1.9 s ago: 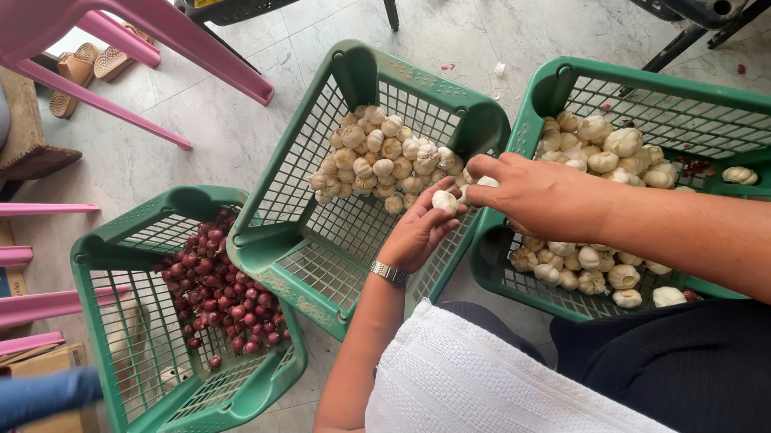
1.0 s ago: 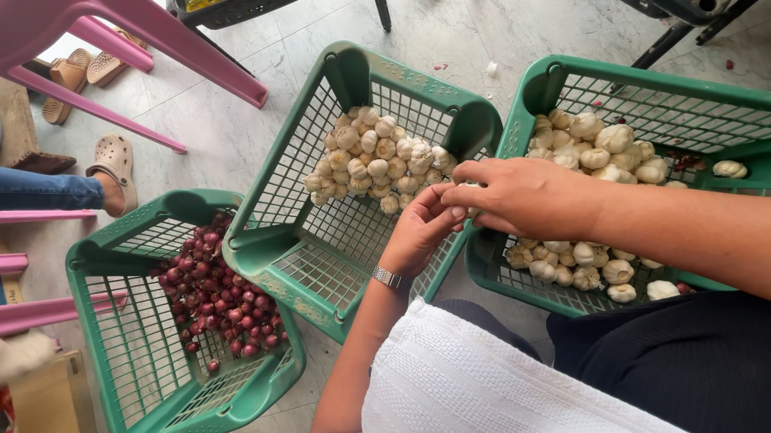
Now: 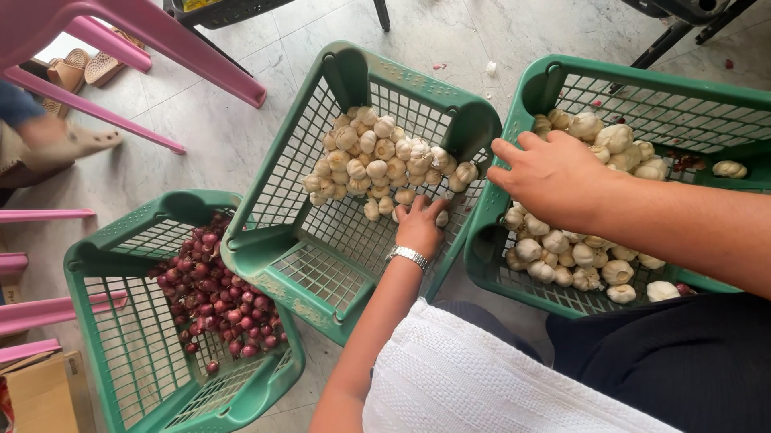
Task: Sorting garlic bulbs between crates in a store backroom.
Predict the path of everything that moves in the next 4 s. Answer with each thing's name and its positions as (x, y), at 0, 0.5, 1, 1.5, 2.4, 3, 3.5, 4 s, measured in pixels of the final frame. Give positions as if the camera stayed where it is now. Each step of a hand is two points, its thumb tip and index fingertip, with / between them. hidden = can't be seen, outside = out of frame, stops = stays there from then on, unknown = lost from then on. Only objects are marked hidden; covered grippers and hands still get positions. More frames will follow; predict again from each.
white garlic bulb: (441, 218) (427, 213) (479, 175) hidden hidden hidden hidden hidden
white garlic bulb: hidden (414, 221) (452, 215) (441, 196) (456, 196) hidden hidden hidden
left hand: (436, 231)/(449, 205) (433, 225)/(426, 202) (448, 210)/(458, 177) (458, 208)/(447, 169) (450, 203)/(449, 181) (413, 201)/(402, 184) (401, 226)/(373, 201) (442, 199)/(448, 187)
right hand: (539, 191)/(502, 174) (517, 188)/(488, 175) (499, 209)/(445, 181) (474, 228)/(439, 195) (493, 214)/(463, 178) (542, 191)/(513, 177) (541, 188)/(508, 171) (478, 233)/(432, 193)

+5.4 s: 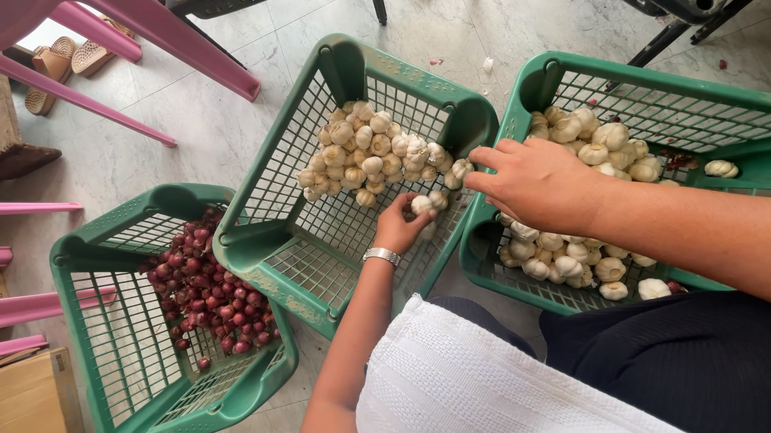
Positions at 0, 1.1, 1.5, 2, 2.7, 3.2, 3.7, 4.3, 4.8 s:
white garlic bulb: (437, 200) (432, 214) (474, 194) hidden hidden hidden hidden hidden hidden
white garlic bulb: (365, 197) (365, 197) (365, 197) (365, 197) (365, 197) (411, 205) (488, 171) hidden hidden
left hand: (435, 216)/(421, 196) (438, 219)/(426, 203) (456, 193)/(459, 184) (432, 231)/(437, 200) (426, 199)/(414, 180) (419, 212)/(404, 199) (463, 202)/(467, 184) (380, 208)/(363, 187) (371, 213)/(365, 200)
right hand: (493, 204)/(470, 183) (505, 198)/(476, 174) (479, 208)/(445, 181) (498, 194)/(479, 173) (551, 168)/(531, 154) (518, 173)/(499, 154) (503, 203)/(475, 183) (532, 181)/(505, 163) (518, 190)/(493, 169)

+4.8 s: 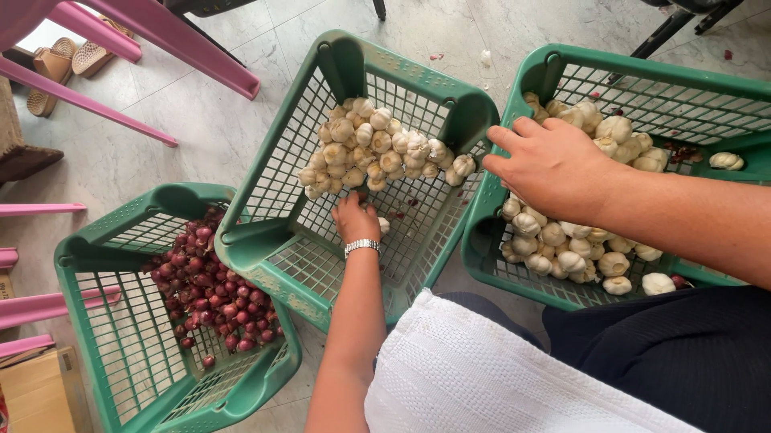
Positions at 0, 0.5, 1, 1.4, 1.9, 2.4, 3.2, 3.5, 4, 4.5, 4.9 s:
white garlic bulb: hidden (375, 202) (469, 189) hidden hidden hidden hidden hidden hidden hidden hidden
white garlic bulb: hidden hidden (387, 201) (411, 189) (435, 176) hidden hidden hidden hidden hidden hidden
white garlic bulb: (382, 225) (382, 225) (382, 225) (382, 225) (382, 225) (424, 207) (483, 182) hidden hidden hidden hidden
white garlic bulb: (463, 165) (463, 165) (463, 165) (463, 165) (463, 165) (463, 165) (463, 165) (463, 165) (455, 178) (448, 191) (443, 201)
white garlic bulb: (454, 177) (454, 177) (454, 177) (454, 177) (454, 177) (454, 177) (454, 177) (454, 177) (450, 193) (446, 210) (443, 222)
left hand: (371, 209)/(364, 196) (380, 198)/(369, 190) (467, 191)/(456, 159) (404, 212)/(395, 191) (427, 181)/(423, 169) (425, 231)/(412, 215) (461, 194)/(467, 185) (446, 198)/(440, 180) (455, 188)/(469, 176) (427, 214)/(434, 201) (434, 226)/(434, 192)
right hand: (516, 183)/(491, 161) (507, 188)/(478, 165) (487, 199)/(453, 181) (545, 164)/(522, 147) (489, 194)/(446, 171) (560, 160)/(546, 142) (504, 198)/(473, 170) (560, 155)/(531, 130) (506, 176)/(494, 153) (507, 184)/(485, 162) (488, 202)/(447, 180)

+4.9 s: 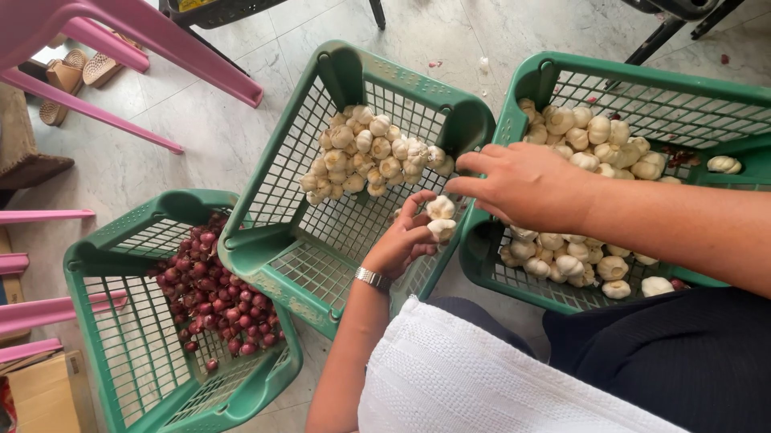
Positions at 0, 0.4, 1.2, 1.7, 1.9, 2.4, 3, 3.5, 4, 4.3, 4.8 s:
white garlic bulb: (441, 208) (464, 200) hidden hidden hidden hidden hidden hidden hidden hidden hidden
white garlic bulb: (441, 229) (451, 220) (464, 209) hidden hidden hidden hidden hidden hidden hidden hidden
white garlic bulb: (399, 214) (399, 214) (399, 214) (411, 211) (414, 210) (467, 201) hidden hidden hidden hidden hidden
white garlic bulb: hidden hidden hidden hidden hidden hidden hidden (426, 202) (499, 155) hidden hidden
white garlic bulb: hidden hidden hidden hidden hidden hidden hidden hidden (398, 255) (398, 255) (416, 230)
left hand: (434, 233)/(434, 199) (443, 226)/(456, 183) (440, 207)/(441, 206) (410, 240)/(403, 211) (429, 217)/(414, 198) (469, 209)/(470, 182) (419, 188)/(435, 166) (434, 205)/(429, 196) (413, 197)/(403, 180) (400, 223)/(371, 189) (422, 244)/(419, 216)
right hand: (484, 209)/(444, 188) (505, 196)/(450, 187) (465, 228)/(444, 203) (475, 194)/(454, 181) (481, 182)/(449, 179) (489, 221)/(453, 188) (524, 199)/(501, 181) (470, 205)/(446, 184) (530, 178)/(498, 157) (532, 172)/(500, 146) (501, 192)/(474, 167)

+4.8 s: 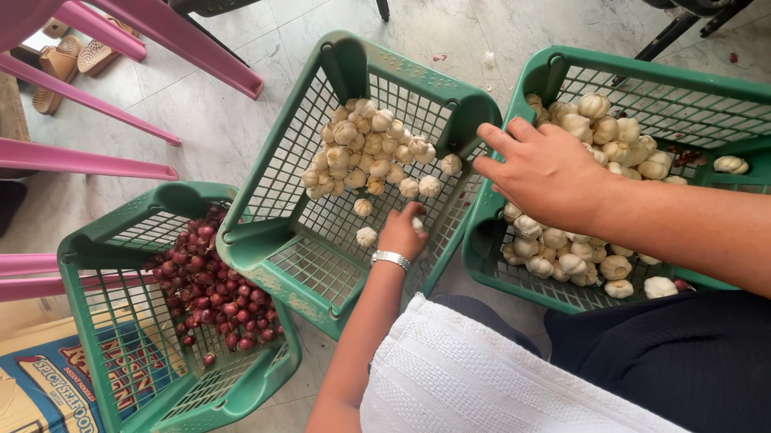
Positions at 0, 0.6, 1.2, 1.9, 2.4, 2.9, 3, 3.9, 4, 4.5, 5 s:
white garlic bulb: (417, 225) (450, 213) (452, 186) hidden hidden hidden hidden hidden hidden hidden hidden
white garlic bulb: hidden hidden hidden (409, 228) (428, 215) (492, 171) hidden hidden hidden hidden hidden
white garlic bulb: (366, 237) (366, 237) (366, 237) (366, 237) (366, 237) (366, 237) (374, 235) (429, 217) (428, 205) (479, 180) hidden
cream garlic bulb: (363, 207) (363, 207) (363, 207) (363, 207) (363, 207) (363, 207) (363, 207) (411, 215) (418, 216) (451, 221) (455, 189)
left hand: (423, 238)/(421, 210) (442, 187)/(463, 172) (454, 195)/(460, 171) (419, 248)/(403, 219) (437, 227)/(427, 208) (458, 206)/(466, 185) (432, 205)/(417, 180) (430, 234)/(435, 209) (432, 214)/(432, 192) (457, 200)/(466, 176) (459, 196)/(460, 174)
right hand: (508, 188)/(481, 162) (474, 217)/(434, 183) (495, 190)/(466, 151) (554, 153)/(531, 120) (514, 187)/(487, 162) (517, 190)/(486, 176) (556, 178)/(535, 155) (509, 194)/(485, 173) (507, 193)/(485, 180) (501, 199)/(472, 185) (500, 210)/(469, 177)

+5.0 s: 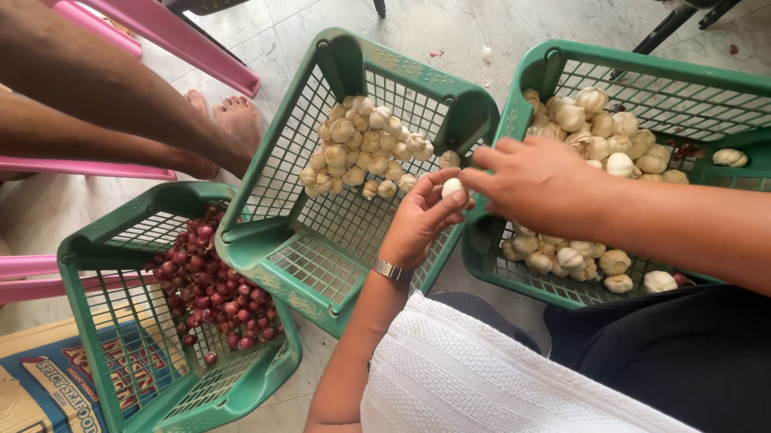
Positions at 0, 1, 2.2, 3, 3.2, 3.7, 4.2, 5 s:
white garlic bulb: (428, 184) (428, 184) (448, 178) hidden hidden hidden hidden hidden
white garlic bulb: (408, 183) hidden (434, 232) (476, 190) (478, 187) hidden hidden hidden
cream garlic bulb: (387, 189) hidden (453, 214) (510, 168) hidden hidden hidden hidden
left hand: (457, 196)/(458, 174) (426, 210)/(418, 185) (442, 196)/(449, 169) (473, 160)/(487, 147) (477, 170)/(482, 148) (468, 171)/(449, 144) (429, 169)/(419, 150) (458, 171)/(455, 156)
right hand: (498, 210)/(466, 177) (530, 191)/(506, 174) (481, 208)/(436, 186) (505, 186)/(476, 161) (538, 179)/(514, 169) (482, 188)/(457, 175) (532, 158)/(519, 148) (479, 196)/(437, 160)

